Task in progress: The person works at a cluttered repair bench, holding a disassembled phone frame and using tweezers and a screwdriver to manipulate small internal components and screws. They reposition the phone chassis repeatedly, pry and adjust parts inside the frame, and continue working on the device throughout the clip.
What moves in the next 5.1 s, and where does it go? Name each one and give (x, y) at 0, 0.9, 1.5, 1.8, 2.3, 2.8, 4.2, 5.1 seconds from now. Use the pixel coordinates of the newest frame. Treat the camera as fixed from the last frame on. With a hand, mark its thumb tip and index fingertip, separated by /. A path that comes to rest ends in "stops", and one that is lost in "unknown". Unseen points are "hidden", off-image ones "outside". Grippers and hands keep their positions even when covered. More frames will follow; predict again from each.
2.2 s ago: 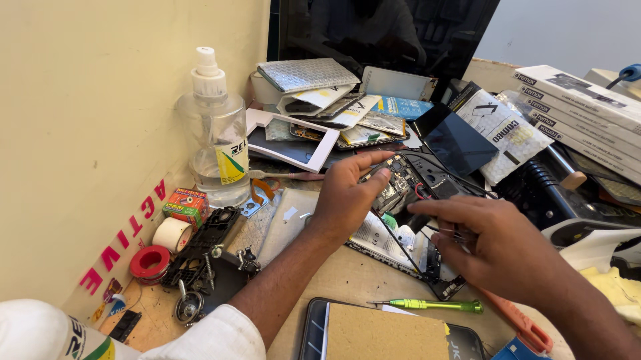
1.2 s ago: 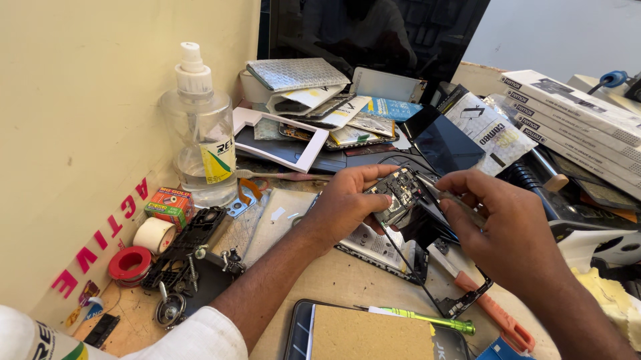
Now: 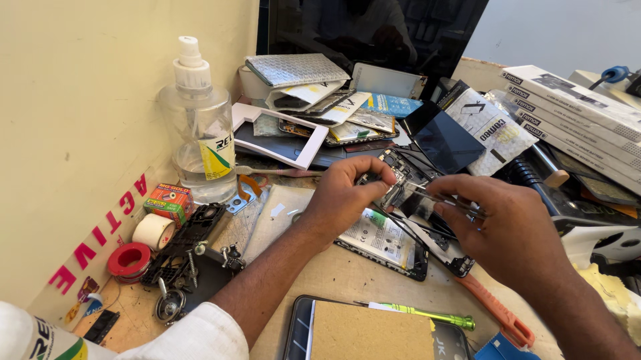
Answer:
black phone frame: (419, 213) (412, 215) (417, 216) (413, 213) (379, 169) (377, 170) (375, 191) (332, 167)
metal tweezers: (448, 201) (443, 211) (456, 209) (452, 208) (452, 181) (430, 207) (441, 193) (475, 205)
left hand: (389, 186)/(393, 183) (387, 175)/(383, 170) (379, 159)/(377, 174) (372, 157)/(369, 160) (378, 177)/(365, 176) (382, 195)/(372, 152) (382, 203)/(390, 155) (305, 123)/(332, 129)
right hand: (433, 211)/(432, 189) (426, 220)/(419, 200) (437, 217)/(455, 206) (439, 216)/(448, 211) (444, 190)/(455, 181) (419, 219)/(425, 196) (442, 205)/(450, 197) (445, 224)/(461, 219)

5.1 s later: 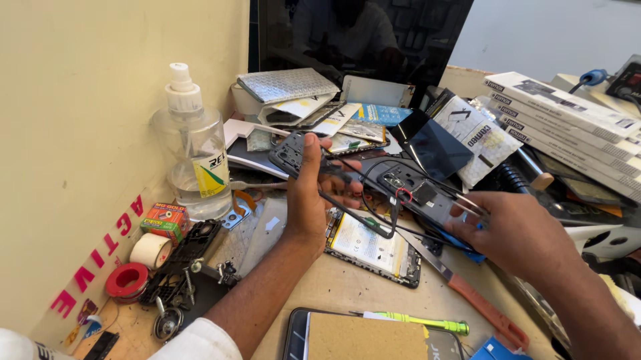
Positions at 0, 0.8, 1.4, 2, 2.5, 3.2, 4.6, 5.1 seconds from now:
black phone frame: (335, 180) (349, 187) (347, 195) (315, 185) (332, 180) (345, 195) hidden hidden
metal tweezers: (471, 209) (464, 215) (433, 220) (416, 238) (392, 278) (439, 226) hidden hidden
left hand: (309, 141)/(333, 144) (317, 145)/(340, 148) (319, 152)/(339, 161) (267, 149)/(298, 148) (286, 146)/(322, 142) (294, 146)/(330, 146) (224, 107)/(270, 133) unknown
right hand: (444, 229)/(458, 223) (440, 233)/(448, 221) (418, 225)/(423, 208) (396, 228)/(405, 221) (391, 279)/(368, 255) (418, 231)/(424, 223) unknown

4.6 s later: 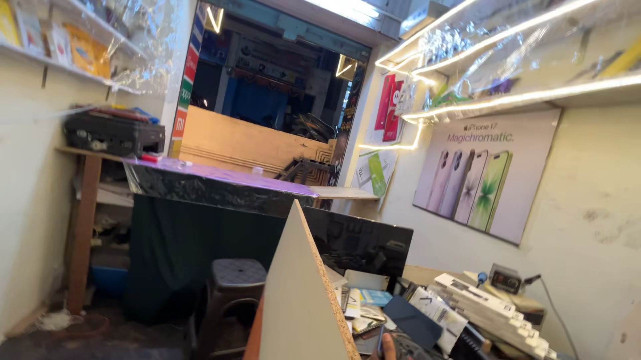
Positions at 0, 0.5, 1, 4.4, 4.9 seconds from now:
black phone frame: hidden hidden outside (452, 359) outside

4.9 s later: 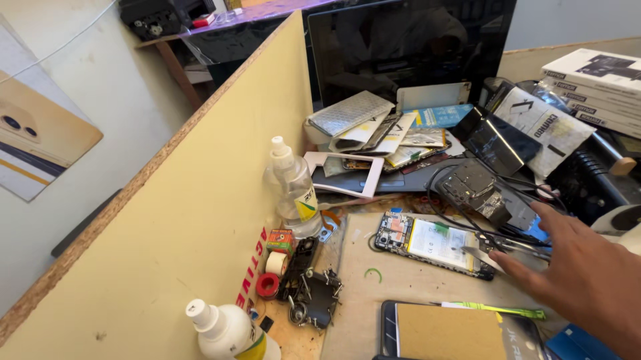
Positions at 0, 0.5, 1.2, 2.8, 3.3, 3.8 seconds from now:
black phone frame: (486, 203) (476, 214) (468, 229) hidden (457, 207) (463, 230)
metal tweezers: (521, 247) (518, 259) (502, 274) hidden hidden (480, 228)
right hand: (497, 258)/(542, 203) (487, 270)/(515, 213) (476, 276)/(507, 217) unknown

